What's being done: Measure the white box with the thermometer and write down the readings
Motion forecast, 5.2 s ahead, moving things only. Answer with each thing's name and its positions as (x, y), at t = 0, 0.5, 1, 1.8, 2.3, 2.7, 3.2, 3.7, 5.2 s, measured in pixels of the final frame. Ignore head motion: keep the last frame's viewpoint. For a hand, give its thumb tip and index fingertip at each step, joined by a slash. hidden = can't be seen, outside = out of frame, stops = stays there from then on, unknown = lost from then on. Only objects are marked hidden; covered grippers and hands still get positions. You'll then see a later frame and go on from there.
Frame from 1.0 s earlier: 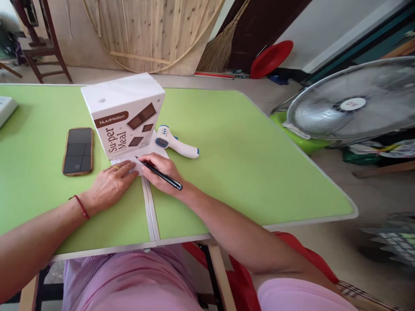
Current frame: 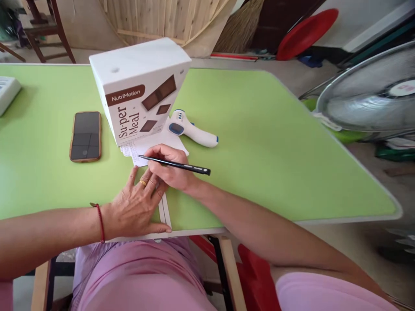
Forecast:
black pen: (176, 165) (165, 160) (167, 160) (164, 162) (167, 160) (166, 161) (167, 161) (169, 160) (171, 158)
left hand: (171, 230)/(168, 179) (175, 232)/(173, 185) (175, 232)/(174, 186) (175, 231)/(173, 186) (174, 232)/(173, 185) (174, 232)/(172, 185) (174, 232)/(173, 186) (173, 232)/(172, 188) (173, 232)/(173, 184)
right hand: (147, 162)/(145, 159) (147, 166)/(145, 164) (147, 162)/(151, 165) (145, 165)/(151, 168) (147, 165)/(152, 168) (147, 165)/(152, 168) (148, 165)/(153, 167) stops

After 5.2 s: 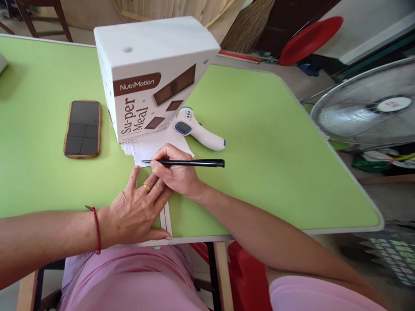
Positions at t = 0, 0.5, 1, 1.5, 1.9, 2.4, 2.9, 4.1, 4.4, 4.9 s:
white Super Meal box: (152, 77) (152, 77) (152, 77) (140, 83) (146, 104) (151, 102) stops
white and blue infrared thermometer: (198, 130) (198, 130) (198, 130) (198, 130) (191, 125) (199, 154) (175, 164) stops
black pen: (184, 162) (184, 163) (179, 170) (178, 165) (163, 188) stops
left hand: (171, 235)/(174, 185) (171, 235)/(174, 186) (174, 218)/(165, 190) (135, 124)/(114, 96) (128, 117)/(123, 109) (140, 127)/(130, 116) (142, 128)/(130, 117) (138, 127)/(128, 117) (142, 127)/(131, 114) (143, 127)/(131, 115)
right hand: (151, 161)/(157, 166) (151, 162)/(157, 166) (164, 152)/(153, 151) (172, 150)/(165, 150) (186, 141)/(187, 134) (183, 164)/(171, 156) (160, 173)/(164, 174) (158, 170)/(162, 171) stops

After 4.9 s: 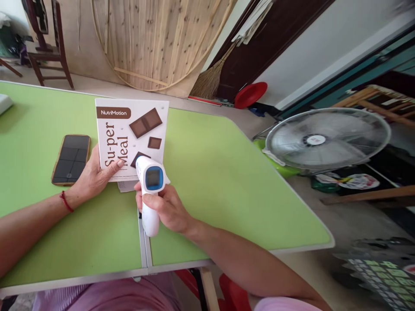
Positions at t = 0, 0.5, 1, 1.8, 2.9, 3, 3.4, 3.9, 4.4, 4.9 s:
white Super Meal box: (131, 139) (130, 140) (129, 139) (130, 140) (133, 127) stops
white and blue infrared thermometer: (150, 191) (149, 188) (145, 190) (189, 147) (171, 163) stops
black pen: (140, 214) (140, 214) (140, 214) (140, 214) (140, 214) (133, 192) (142, 196) (152, 197) (148, 195) (143, 197)
right hand: (137, 197)/(143, 198) (137, 195)/(146, 195) (131, 199)/(139, 196) (170, 164)/(171, 162) (149, 182)/(136, 177) (145, 185)/(131, 182) (153, 184)/(148, 188) (136, 191)/(136, 187) (134, 191)/(135, 191) (131, 192)/(132, 195)

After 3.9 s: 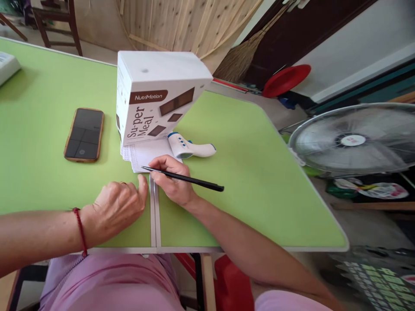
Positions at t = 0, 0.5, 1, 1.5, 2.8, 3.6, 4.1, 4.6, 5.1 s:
black pen: (184, 179) (176, 176) (171, 178) (170, 179) (174, 177) (177, 177) (178, 177) (175, 177) (181, 180)
right hand: (149, 173)/(149, 169) (146, 173)/(147, 173) (144, 173)/(144, 177) (144, 174)/(144, 177) (146, 173)/(147, 175) (148, 172)/(149, 174) (149, 173)/(151, 175) (147, 172)/(147, 174) (155, 164)/(148, 163)

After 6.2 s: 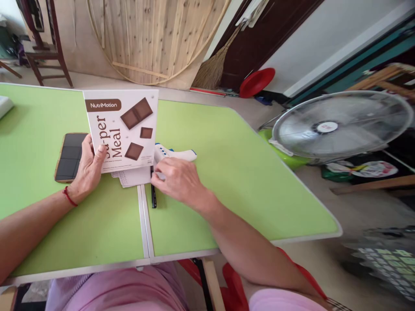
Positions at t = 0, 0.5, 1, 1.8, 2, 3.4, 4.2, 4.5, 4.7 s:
white Super Meal box: (122, 130) (123, 131) (124, 131) (125, 131) (126, 131) (125, 131) (130, 128) (128, 126) (136, 124)
white and blue infrared thermometer: (174, 155) (169, 146) (149, 181) (145, 178) (145, 179) (169, 167) (172, 160) stops
black pen: (153, 186) (146, 186) (146, 186) (146, 186) (146, 186) (146, 186) (146, 186) (145, 177) (143, 175)
left hand: (104, 145)/(103, 133) (115, 151)/(104, 135) (116, 152)/(104, 136) (115, 154)/(105, 136) (115, 154)/(106, 136) (116, 154)/(106, 134) (120, 157)/(99, 127) (121, 156)/(98, 126) (124, 168)/(104, 138)
right hand: (155, 172)/(155, 174) (172, 157)/(169, 143) (142, 191)/(145, 188) (134, 185)/(140, 188) (133, 186)/(142, 188) (177, 180)/(163, 164) (186, 164)/(171, 157) (166, 165)/(156, 168) (154, 169)/(142, 170)

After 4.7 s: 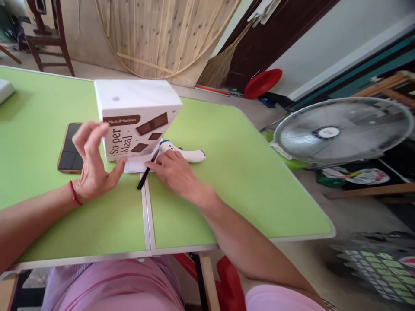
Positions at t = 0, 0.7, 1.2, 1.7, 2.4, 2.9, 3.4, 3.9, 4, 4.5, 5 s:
black pen: (148, 169) (176, 176) (169, 171) (164, 174) (164, 176) (164, 175) (165, 175) (165, 175) (165, 175) (167, 174) (168, 173)
left hand: (129, 161)/(112, 128) (145, 215)/(128, 209) stops
right hand: (157, 164)/(145, 164) (159, 171)/(157, 175) (143, 170)/(143, 170) (138, 174)/(137, 175) (138, 175)/(137, 176) (138, 174)/(138, 176) (138, 174)/(139, 176) (139, 175)/(140, 176) (139, 175)/(140, 176) (142, 173)/(142, 174) (142, 172)/(143, 175)

